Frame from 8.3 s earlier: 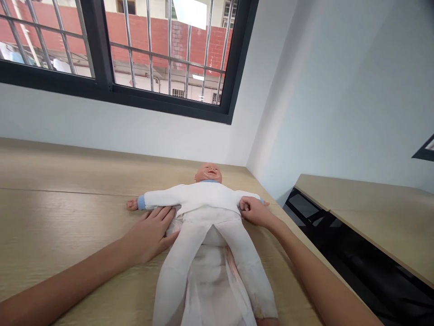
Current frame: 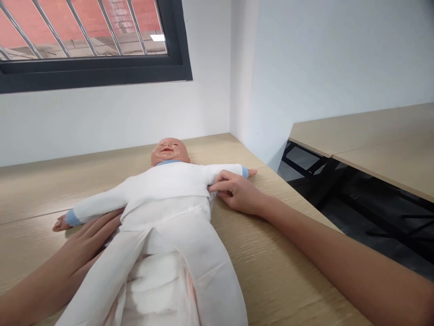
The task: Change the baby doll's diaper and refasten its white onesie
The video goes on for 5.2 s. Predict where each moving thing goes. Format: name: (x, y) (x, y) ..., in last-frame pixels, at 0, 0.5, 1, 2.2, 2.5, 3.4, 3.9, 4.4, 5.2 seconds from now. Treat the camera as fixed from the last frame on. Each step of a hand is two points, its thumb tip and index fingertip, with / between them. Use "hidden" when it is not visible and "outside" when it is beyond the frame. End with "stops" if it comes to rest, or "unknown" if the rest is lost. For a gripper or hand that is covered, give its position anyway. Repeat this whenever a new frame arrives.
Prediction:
white printed disposable diaper: (157, 273) (158, 275) (156, 270) (157, 271) (156, 273) (155, 274) (157, 276) (157, 275) (164, 261)
right hand: (222, 192)/(210, 194) (219, 201)/(217, 195) (217, 190)/(218, 186) (205, 192)/(202, 183) (209, 188)/(206, 190) (219, 190)/(224, 194) (210, 191)/(210, 200) (209, 192)/(211, 194) (215, 183)/(220, 189)

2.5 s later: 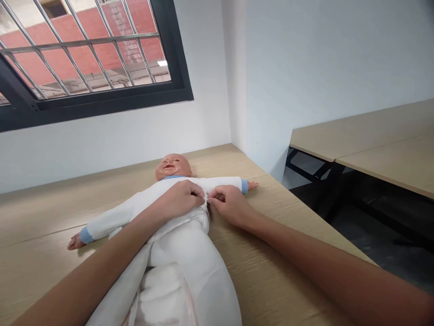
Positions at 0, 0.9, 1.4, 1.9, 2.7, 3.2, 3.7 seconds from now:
white printed disposable diaper: (163, 283) (162, 285) (164, 287) (163, 286) (170, 272) (168, 275) (168, 277)
left hand: (202, 200)/(201, 206) (202, 201)/(199, 206) (202, 200)/(200, 207) (203, 201)/(204, 207) (200, 202)/(215, 197) (200, 202)/(202, 209) (199, 201)/(203, 206)
right hand: (210, 199)/(208, 201) (221, 200)/(225, 205) (211, 203)/(212, 211) (210, 204)/(212, 205) (215, 195)/(221, 200) (216, 196)/(224, 202) (220, 201)/(227, 203)

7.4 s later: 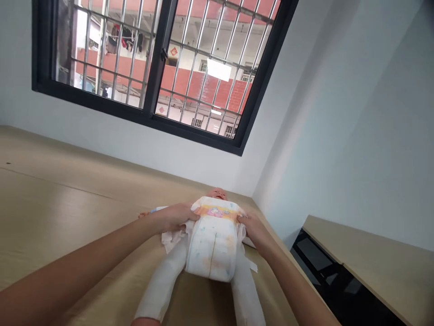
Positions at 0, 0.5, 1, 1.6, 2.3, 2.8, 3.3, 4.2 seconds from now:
white printed disposable diaper: (213, 241) (212, 241) (213, 237) (213, 238) (212, 246) (201, 270) (195, 274) (206, 266)
left hand: (200, 220)/(202, 217) (203, 220)/(201, 221) (200, 220)/(199, 220) (185, 211)/(192, 202) (228, 227)/(217, 216) (223, 243)/(211, 226) (219, 244)/(212, 224) (220, 239)/(218, 227)
right hand: (234, 218)/(230, 218) (233, 225)/(231, 224) (233, 223)/(235, 226) (232, 223)/(236, 229) (231, 226)/(234, 231) (220, 253)/(234, 255) (205, 273)/(217, 271) (237, 235)/(242, 252)

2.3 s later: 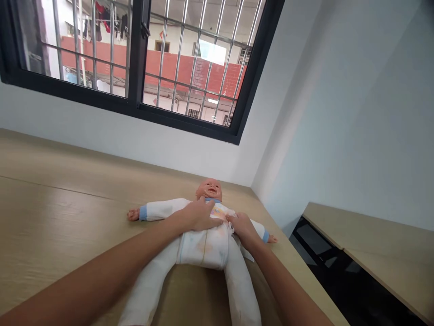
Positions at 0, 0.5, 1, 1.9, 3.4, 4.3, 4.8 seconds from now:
white printed disposable diaper: (207, 241) (193, 268) (187, 273) (199, 265) (196, 261) (196, 263) (200, 268)
left hand: (223, 221)/(212, 210) (216, 239)/(205, 221) (212, 241)/(206, 219) (213, 235)/(211, 222) (211, 238)/(209, 223) (212, 235)/(201, 225) (213, 234)/(215, 239)
right hand: (227, 219)/(230, 224) (209, 253)/(225, 255) (194, 275)/(207, 272) (232, 230)/(238, 246) (232, 239)/(239, 253) (231, 240)/(239, 253) (233, 234)/(238, 247)

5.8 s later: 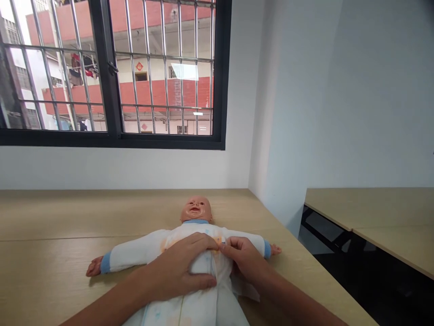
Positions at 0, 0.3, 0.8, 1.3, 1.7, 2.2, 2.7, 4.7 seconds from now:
white printed disposable diaper: (193, 297) (192, 297) (204, 293) (203, 302) (197, 293) (194, 288) stops
left hand: (211, 284)/(222, 252) (212, 280)/(220, 252) (224, 271)/(238, 280) (224, 275)/(240, 280) (231, 290)/(224, 296) outside/(224, 311) (231, 324)/(217, 307) (226, 286)/(212, 296)
right hand: (218, 241)/(228, 253) (223, 240)/(231, 250) (238, 271)/(247, 273) (241, 286)/(248, 282) (239, 288)/(245, 286) (243, 281)/(247, 277) (239, 283)/(247, 293) (236, 286)/(236, 282)

